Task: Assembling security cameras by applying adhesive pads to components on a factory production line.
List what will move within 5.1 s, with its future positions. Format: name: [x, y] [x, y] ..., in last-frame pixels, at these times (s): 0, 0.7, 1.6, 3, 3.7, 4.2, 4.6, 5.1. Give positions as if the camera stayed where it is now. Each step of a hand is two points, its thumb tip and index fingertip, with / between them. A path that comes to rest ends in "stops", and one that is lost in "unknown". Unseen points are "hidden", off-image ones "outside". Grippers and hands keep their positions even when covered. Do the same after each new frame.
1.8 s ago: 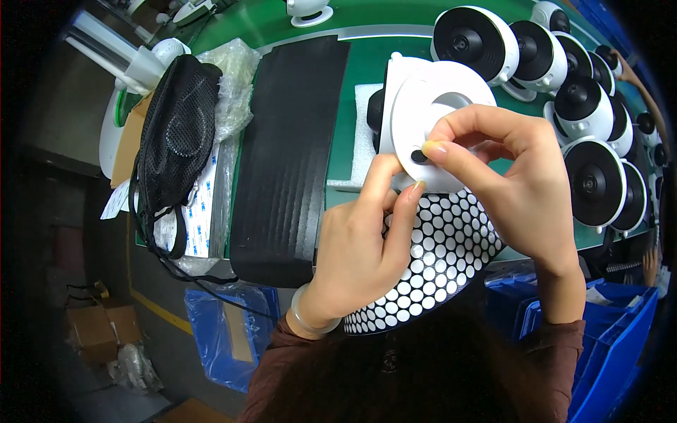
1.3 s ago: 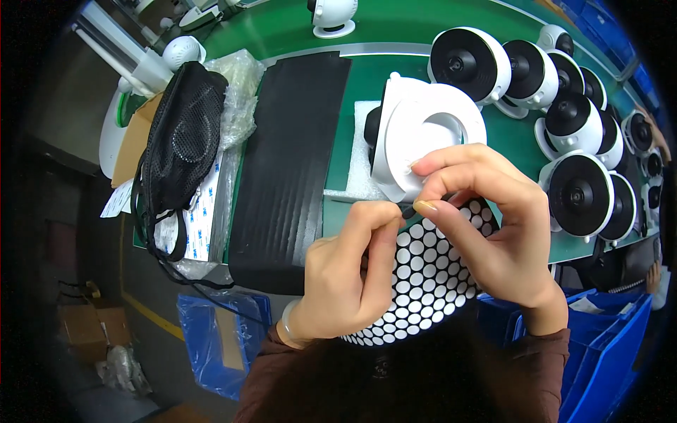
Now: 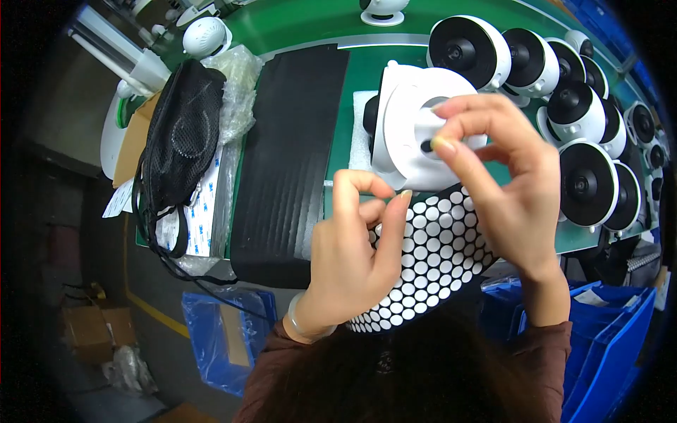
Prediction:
sheet of round adhesive pads: [423, 259] [425, 257] [437, 296] [436, 298] [424, 255] [422, 256] [429, 288] [439, 297]
small round black adhesive pad: [427, 146] [409, 159] [379, 157] stops
small round black adhesive pad: hidden hidden hidden [453, 249] [461, 168] [453, 171] stops
left hand: [401, 201]/[382, 184] [401, 183]/[398, 167] [415, 260]/[419, 241] [430, 250]/[428, 255] [418, 203]/[377, 164] [416, 205]/[375, 164] [410, 253]/[409, 241] [434, 256]/[441, 247]
right hand: [442, 151]/[441, 142] [424, 155]/[430, 148] [477, 248]/[476, 231] [467, 250]/[471, 242] [466, 164]/[466, 160] [457, 165]/[466, 154] [470, 243]/[468, 210] [481, 257]/[482, 243]

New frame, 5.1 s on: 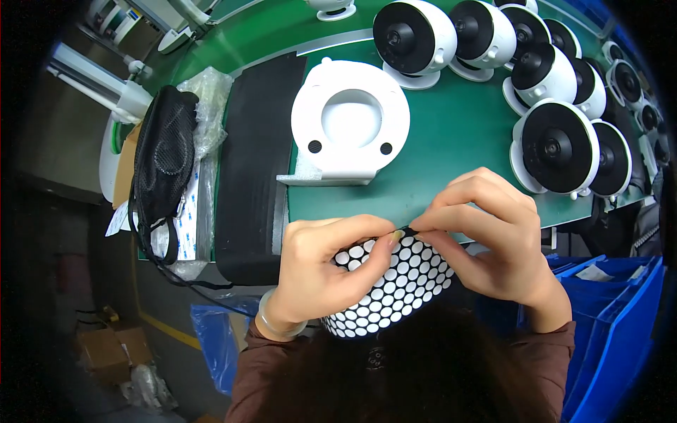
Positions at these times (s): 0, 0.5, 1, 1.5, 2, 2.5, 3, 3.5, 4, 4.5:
sheet of round adhesive pads: [389, 281] [386, 282] [360, 258] [349, 242] [348, 243] [368, 266] [384, 272] [381, 277] [379, 277] [354, 237]
small round black adhesive pad: hidden [400, 226] [418, 129] [394, 102] [388, 103] [382, 112] stops
small round black adhesive pad: hidden hidden hidden hidden hidden hidden hidden [394, 216] [394, 214] [333, 91]
left hand: [382, 240]/[387, 230] [385, 233]/[388, 231] [351, 217]/[350, 216] [336, 199]/[335, 193] [338, 199]/[335, 193] [366, 223]/[371, 214] [375, 224]/[376, 219] [371, 225]/[376, 219] [370, 227]/[376, 220] [331, 199]/[306, 165]
right hand: [435, 238]/[426, 221] [427, 229]/[424, 221] [430, 127]/[430, 123] [403, 95]/[403, 99] [400, 91]/[404, 85] [425, 212]/[414, 196] [423, 219]/[416, 207] [422, 220]/[412, 209] [417, 214]/[415, 201] [350, 81]/[356, 75]

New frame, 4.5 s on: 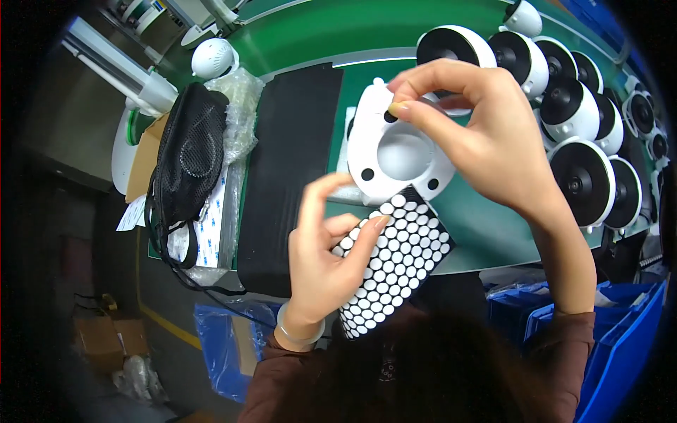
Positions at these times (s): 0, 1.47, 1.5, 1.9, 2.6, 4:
sheet of round adhesive pads: [394, 259] [380, 262] [377, 263] [335, 300] [330, 305] [379, 284]
white security camera with round base: [400, 146] [386, 150] [381, 149] [333, 18] [366, 10] [403, 7]
small round black adhesive pad: [390, 115] [381, 131] [381, 131] hidden hidden hidden
left hand: [373, 220]/[351, 185] [373, 214]/[366, 190] [371, 215]/[364, 190] [335, 265]/[339, 263] [338, 275]/[335, 276] [369, 239]/[374, 233]
right hand: [410, 109]/[413, 102] [373, 138]/[381, 129] [369, 138]/[377, 130] [322, 5]/[331, 0] [371, 27]/[372, 23] [447, 183]/[452, 180]

